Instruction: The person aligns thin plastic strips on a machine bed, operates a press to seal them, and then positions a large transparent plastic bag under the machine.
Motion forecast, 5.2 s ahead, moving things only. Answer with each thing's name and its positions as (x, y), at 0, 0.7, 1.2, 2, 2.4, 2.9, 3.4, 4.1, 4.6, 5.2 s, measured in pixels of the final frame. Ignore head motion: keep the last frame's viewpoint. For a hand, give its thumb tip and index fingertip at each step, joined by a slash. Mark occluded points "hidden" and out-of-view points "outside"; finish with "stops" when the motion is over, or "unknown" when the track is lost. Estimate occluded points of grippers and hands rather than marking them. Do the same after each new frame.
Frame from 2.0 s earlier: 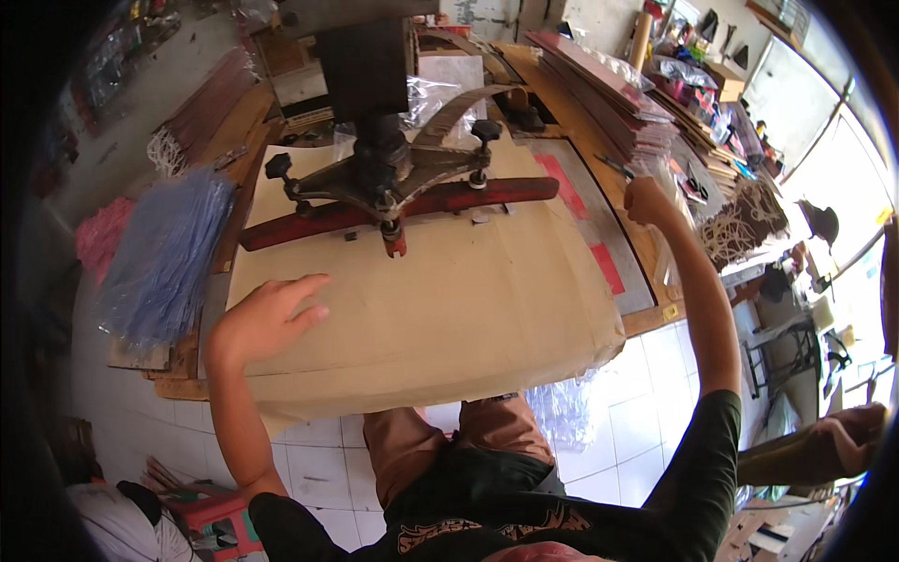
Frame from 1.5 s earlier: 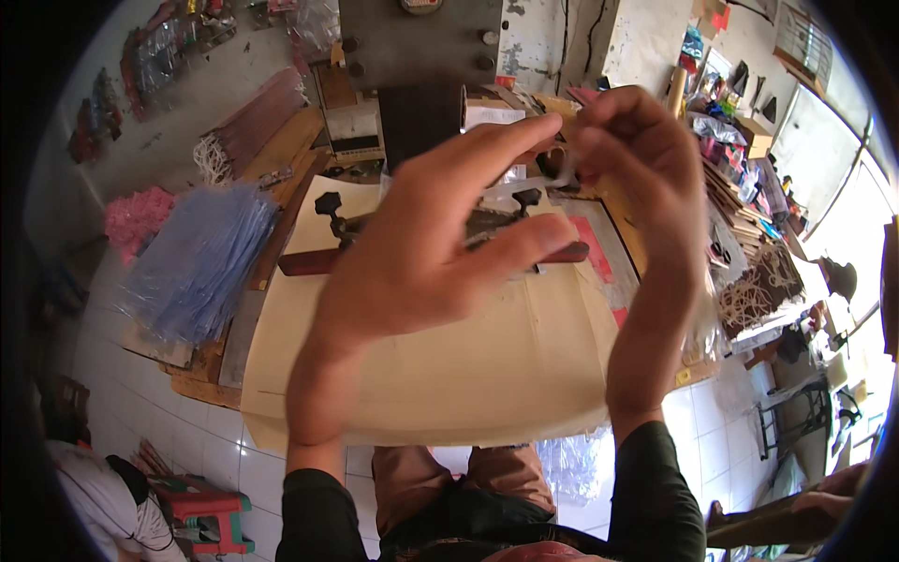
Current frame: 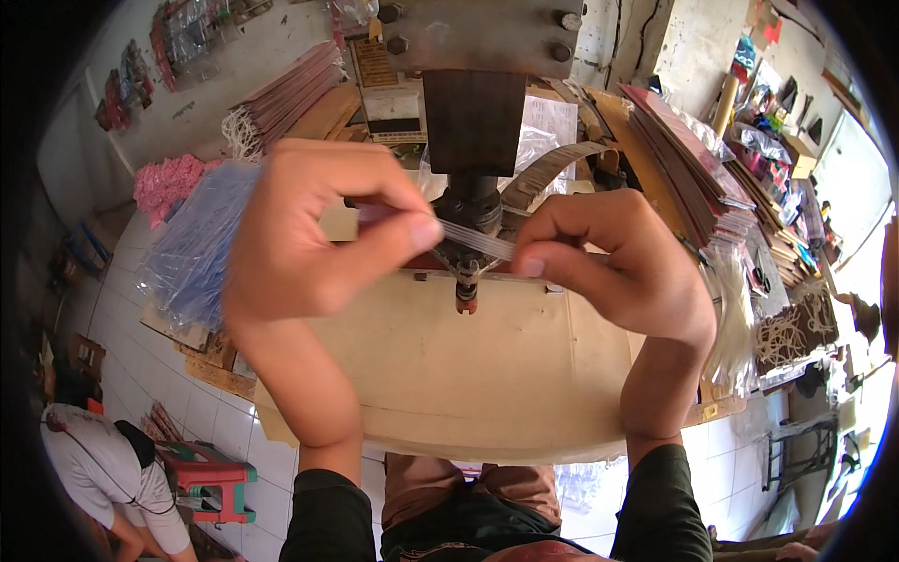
thin clear plastic strip: (485, 244) (465, 164) (476, 136) (515, 215) (514, 223) (512, 205) (485, 92) (461, 134) (477, 111) (485, 201)
left hand: (423, 227)/(411, 227) (295, 162)/(295, 173) (226, 124)/(239, 133) (374, 75)/(430, 108) (378, 77)/(440, 115) (375, 78)/(431, 95) (261, 70)/(301, 21) (247, 75)/(274, 40) (244, 81)/(285, 8) (424, 74)/(444, 82)
right hand: (523, 256)/(527, 259) (637, 193)/(636, 211) (671, 196)/(644, 169) (656, 108)/(624, 86) (647, 108)/(617, 89) (639, 103)/(610, 78) (693, 111)/(665, 67) (598, 196)/(586, 164) (657, 109)/(640, 92) (628, 108)/(613, 111)

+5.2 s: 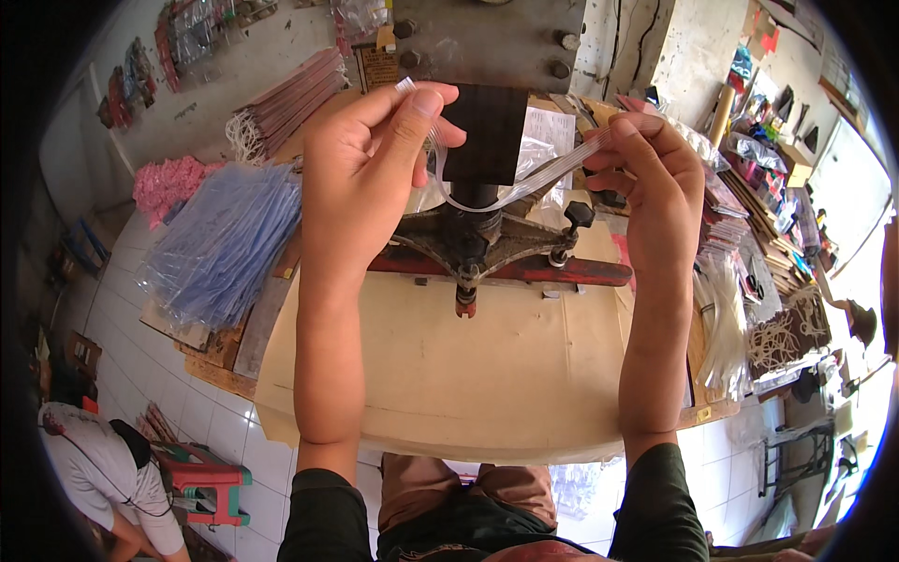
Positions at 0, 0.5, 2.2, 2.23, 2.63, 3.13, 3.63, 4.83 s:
thin clear plastic strip: (489, 208) (497, 98) (496, 118) (495, 118) (518, 164) (510, 218) (507, 234) (483, 370)
left hand: (436, 88)/(453, 95) (308, 72)/(362, 57) (311, 108)/(356, 89) (310, 108)/(354, 88) (351, 82)/(398, 78) (461, 106)/(481, 110) (478, 119)/(485, 115) (437, 318)/(432, 315)
right hand: (623, 122)/(609, 125) (680, 155)/(662, 114) (672, 136)/(652, 137) (672, 137)/(653, 138) (653, 128)/(623, 115) (600, 129)/(582, 121) (591, 132)/(578, 137) (533, 318)/(537, 326)

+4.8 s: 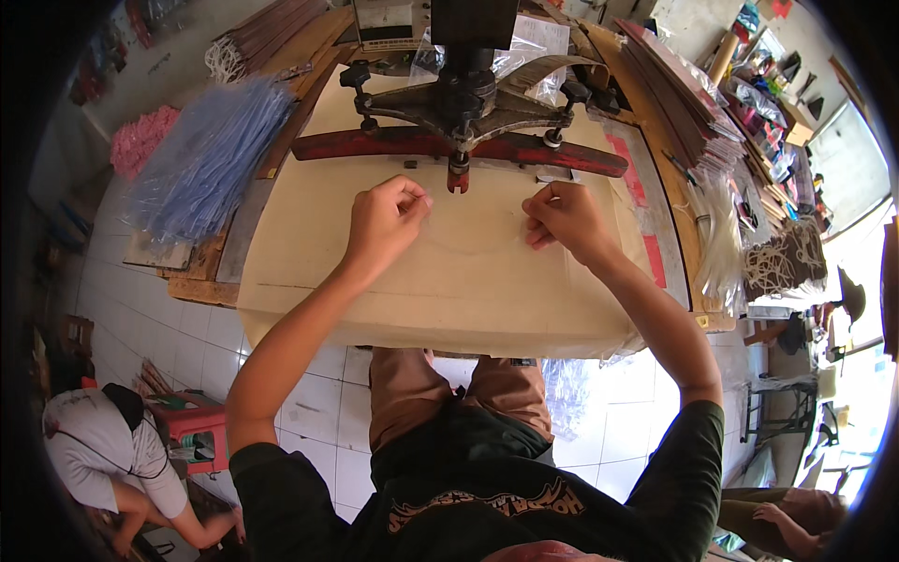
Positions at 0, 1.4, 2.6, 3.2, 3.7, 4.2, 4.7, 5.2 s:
thin clear plastic strip: (475, 254) (478, 229) stops
left hand: (426, 199)/(421, 198) (439, 189)/(431, 185) stops
right hand: (526, 201)/(530, 211) (519, 190)/(525, 181) (522, 197)/(524, 176) stops

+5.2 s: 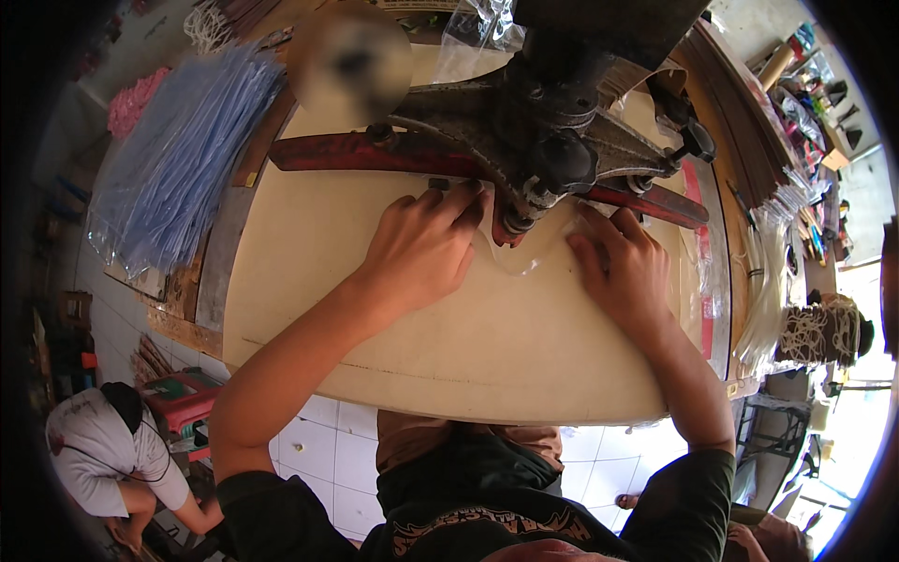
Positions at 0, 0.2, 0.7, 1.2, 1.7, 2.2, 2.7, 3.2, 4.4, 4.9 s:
left hand: (457, 240)/(470, 210) (458, 239)/(473, 209) (460, 237)/(482, 193) (459, 233)/(479, 187) (458, 233)/(481, 188) (458, 235)/(481, 190) (458, 240)/(465, 212) (459, 241)/(466, 214) (454, 250)/(476, 213) (457, 247)/(478, 206)

